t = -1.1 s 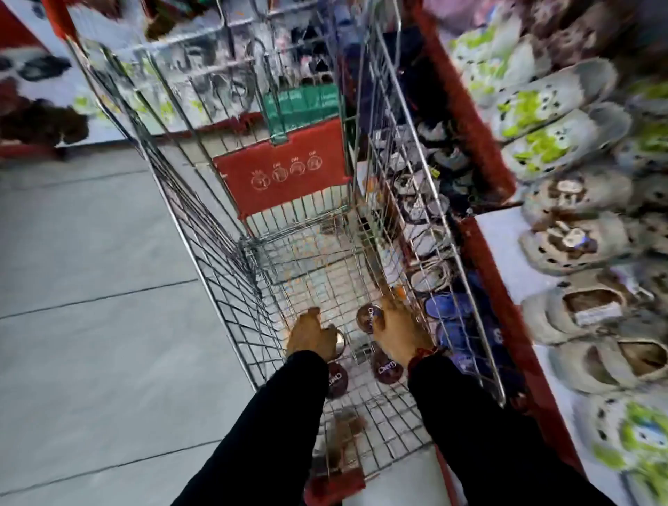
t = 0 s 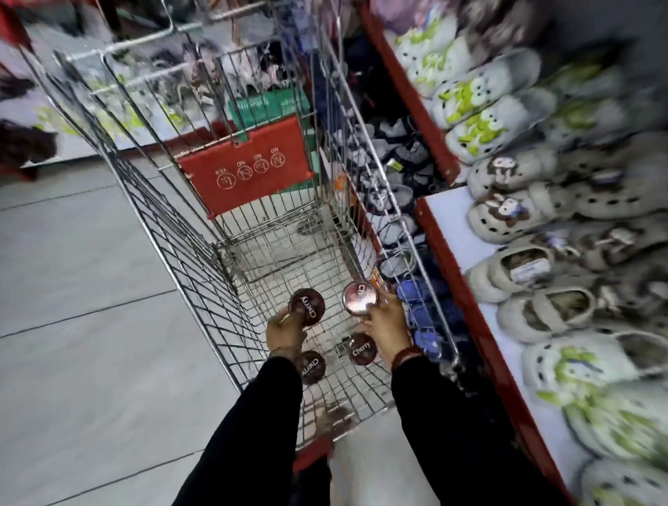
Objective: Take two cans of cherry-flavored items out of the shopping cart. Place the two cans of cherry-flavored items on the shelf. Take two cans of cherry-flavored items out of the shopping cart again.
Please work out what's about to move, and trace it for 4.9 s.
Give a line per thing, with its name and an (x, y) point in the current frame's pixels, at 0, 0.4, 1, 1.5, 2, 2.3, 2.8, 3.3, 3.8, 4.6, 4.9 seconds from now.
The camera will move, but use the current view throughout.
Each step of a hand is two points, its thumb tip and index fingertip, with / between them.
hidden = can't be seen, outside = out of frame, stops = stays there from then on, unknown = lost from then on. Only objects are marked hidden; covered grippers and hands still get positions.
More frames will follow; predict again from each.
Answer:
round maroon Cherry tin: (307, 307) (371, 322) hidden hidden hidden hidden hidden hidden hidden hidden hidden
round maroon Cherry tin: (360, 298) (453, 325) hidden hidden hidden hidden hidden hidden hidden hidden hidden
round maroon Cherry tin: (361, 348) (361, 348) (361, 348) (361, 348) (361, 348) (361, 348) (361, 348) (361, 348) (361, 348) (358, 348) (362, 335)
left hand: (303, 310)/(294, 313) (370, 336)/(353, 322) unknown
right hand: (367, 307)/(373, 295) (485, 360)/(491, 331) unknown

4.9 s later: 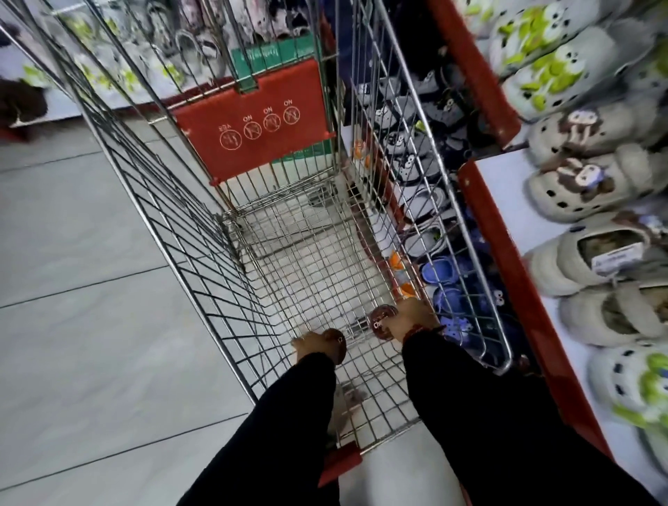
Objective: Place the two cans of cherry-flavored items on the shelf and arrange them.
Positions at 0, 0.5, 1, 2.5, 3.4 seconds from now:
round maroon Cherry tin: (332, 345) (352, 303) hidden hidden hidden
round maroon Cherry tin: (384, 321) (431, 304) hidden hidden hidden
left hand: (333, 334)/(314, 341) (350, 305)/(343, 308) unknown
right hand: (383, 320)/(400, 314) (449, 313)/(440, 296) unknown

